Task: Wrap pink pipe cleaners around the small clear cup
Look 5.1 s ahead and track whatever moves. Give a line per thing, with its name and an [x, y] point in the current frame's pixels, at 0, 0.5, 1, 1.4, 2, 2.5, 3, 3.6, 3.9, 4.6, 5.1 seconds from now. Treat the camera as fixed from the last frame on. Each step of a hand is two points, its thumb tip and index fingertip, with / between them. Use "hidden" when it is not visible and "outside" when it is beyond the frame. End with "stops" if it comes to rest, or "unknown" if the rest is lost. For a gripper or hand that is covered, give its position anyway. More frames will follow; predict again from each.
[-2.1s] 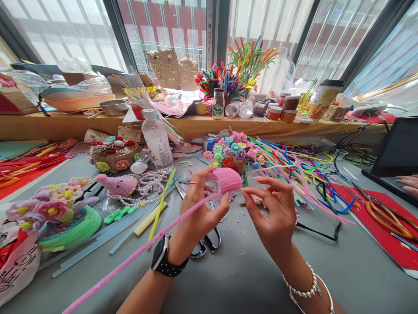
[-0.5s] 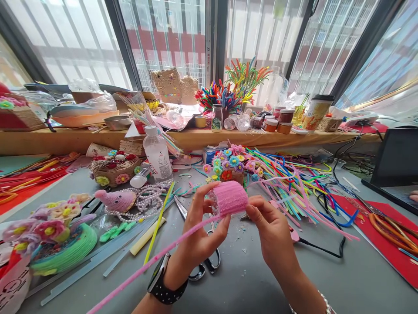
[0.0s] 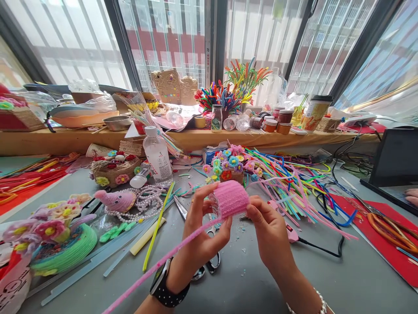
small clear cup wrapped in pink pipe cleaners: [230, 200] [234, 209] [234, 201] [231, 202] [231, 214] [227, 204] [224, 208] [235, 197] [232, 198] [234, 211] [241, 207]
long pink pipe cleaner: [160, 263] [162, 269] [161, 243] [164, 233] [155, 221] [191, 165] [216, 155] [236, 152] [247, 160] [262, 191] [285, 196]
left hand: [228, 217]/[220, 187] [229, 231]/[222, 195] [232, 211]/[227, 191] [229, 206]/[224, 191] [229, 216]/[229, 198] [223, 199]/[215, 188] [221, 196]/[216, 189] [208, 195]/[210, 192] [239, 218]/[235, 207] [231, 213]/[233, 202] [233, 219]/[225, 197]
right hand: [246, 206]/[241, 210] [252, 216]/[249, 222] [248, 202]/[246, 213] [247, 203]/[245, 214] [234, 222]/[232, 202] [238, 204]/[233, 199] [233, 208]/[222, 203] [251, 195]/[235, 190] [244, 202]/[231, 191] [243, 232]/[237, 183] [240, 229]/[241, 182]

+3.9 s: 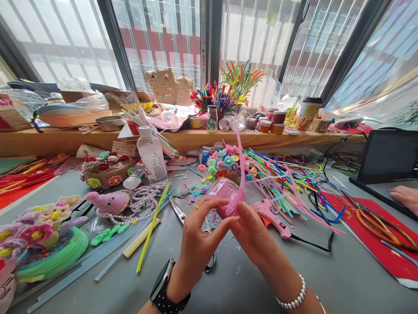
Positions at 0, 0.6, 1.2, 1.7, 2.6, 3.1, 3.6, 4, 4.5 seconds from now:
small clear cup wrapped in pink pipe cleaners: [226, 197] [228, 210] [235, 206] [234, 207] [232, 203] [235, 202] [201, 193] [219, 214] [222, 207]
long pink pipe cleaner: [241, 160] [255, 190] [277, 194] [277, 192] [282, 194] [282, 209] [236, 268] [205, 281] [200, 281]
left hand: [233, 217]/[229, 206] [224, 211]/[227, 201] [226, 218]/[219, 196] [227, 217]/[223, 201] [220, 205]/[215, 193] [227, 202]/[232, 194] [191, 183]/[209, 186] [214, 194]/[229, 202] [228, 212]/[224, 192]
right hand: [237, 200]/[225, 191] [237, 230]/[231, 183] [233, 227]/[235, 182] [231, 224]/[234, 180] [227, 222]/[237, 180] [226, 220]/[242, 184] [224, 216]/[227, 190] [235, 209]/[229, 207] [238, 206]/[235, 213]

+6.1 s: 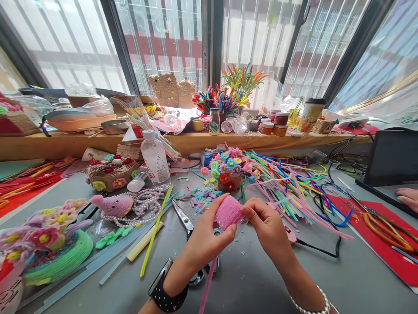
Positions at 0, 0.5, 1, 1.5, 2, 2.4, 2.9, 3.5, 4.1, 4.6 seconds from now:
small clear cup wrapped in pink pipe cleaners: [229, 214] [229, 215] [229, 227] [217, 209] [216, 208] [216, 209] [216, 211] [223, 209] [218, 202] [211, 197]
long pink pipe cleaner: [208, 283] [207, 284] [233, 268] [260, 253] [288, 253] [288, 253] [286, 250] [246, 222] [291, 256] [242, 263]
right hand: [242, 206]/[242, 220] [241, 206]/[244, 221] [236, 209]/[241, 224] [233, 223]/[227, 200] [219, 235]/[218, 197] [223, 231]/[224, 193] [218, 233]/[222, 191] [235, 217]/[224, 202] [228, 227]/[222, 198] [241, 213]/[234, 199]

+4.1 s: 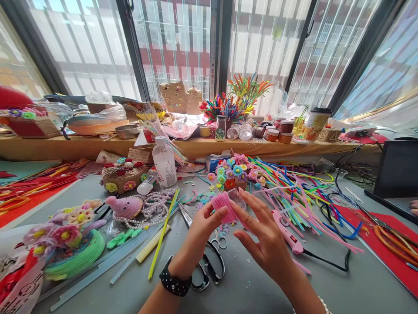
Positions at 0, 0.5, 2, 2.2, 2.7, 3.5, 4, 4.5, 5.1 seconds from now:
small clear cup wrapped in pink pipe cleaners: [226, 207] [218, 202] [236, 219] [236, 218] [237, 220] [242, 223] [241, 222] stops
long pink pipe cleaner: [298, 264] [249, 269] [221, 287] [222, 286] [221, 287] [227, 290] [221, 290] [228, 289] [233, 276]
left hand: [229, 205]/[230, 195] [216, 195]/[214, 190] [242, 229]/[238, 203] [241, 227]/[238, 200] [243, 229]/[239, 200] [245, 242]/[246, 203] [242, 245]/[242, 201] [247, 242]/[244, 204] [243, 227]/[239, 204]
right hand: [235, 232]/[230, 203] [249, 218]/[241, 204] [249, 211]/[247, 222] [248, 211]/[247, 222] [249, 212]/[248, 223] [253, 210]/[252, 221] [253, 210]/[253, 222] [254, 209]/[253, 221] [250, 210]/[245, 222]

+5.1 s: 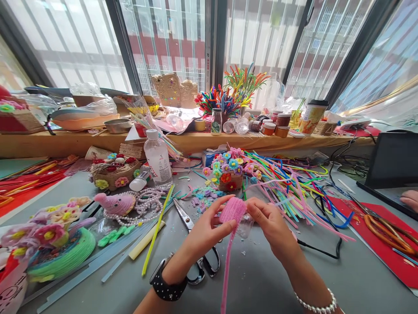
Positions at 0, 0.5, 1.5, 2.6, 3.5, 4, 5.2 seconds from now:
small clear cup wrapped in pink pipe cleaners: [235, 215] [234, 214] [233, 214] [229, 213] [204, 195] [209, 197] [191, 192]
long pink pipe cleaner: [227, 270] [227, 275] [224, 279] [235, 275] [254, 186] [259, 184] [219, 157]
left hand: [238, 221]/[233, 199] [237, 221]/[232, 198] [237, 222]/[234, 198] [232, 214]/[227, 193] [211, 197]/[202, 186] [216, 197]/[210, 188] [205, 198]/[181, 177]
right hand: [244, 204]/[239, 217] [240, 215]/[235, 220] [240, 214]/[239, 217] [232, 198]/[234, 209] [245, 213]/[243, 220] [232, 190]/[232, 191] [202, 265]/[199, 255]

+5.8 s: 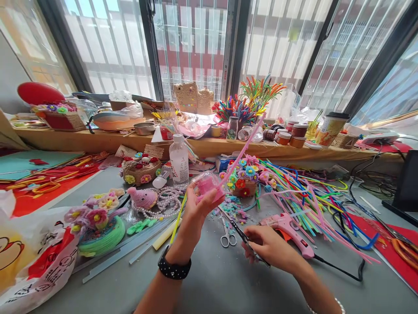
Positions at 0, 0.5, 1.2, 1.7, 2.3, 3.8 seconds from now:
small clear cup wrapped in pink pipe cleaners: [208, 188] [207, 186] [201, 184] [197, 185] [212, 192] [225, 200]
long pink pipe cleaner: [244, 150] [235, 145] [223, 157] [218, 154] [242, 164] [262, 177]
large black-handled scissors: [243, 236] [256, 227] [253, 231] [253, 229] [248, 231] [249, 232]
left hand: [217, 189]/[204, 179] [206, 187]/[202, 178] [201, 184]/[200, 179] [196, 182]/[201, 181] [213, 188]/[209, 179] [235, 198]/[224, 188]
right hand: [243, 243]/[245, 250] [256, 248]/[254, 242] [262, 254]/[254, 249] [257, 261]/[250, 237] [249, 267]/[248, 238] [246, 268]/[253, 256]

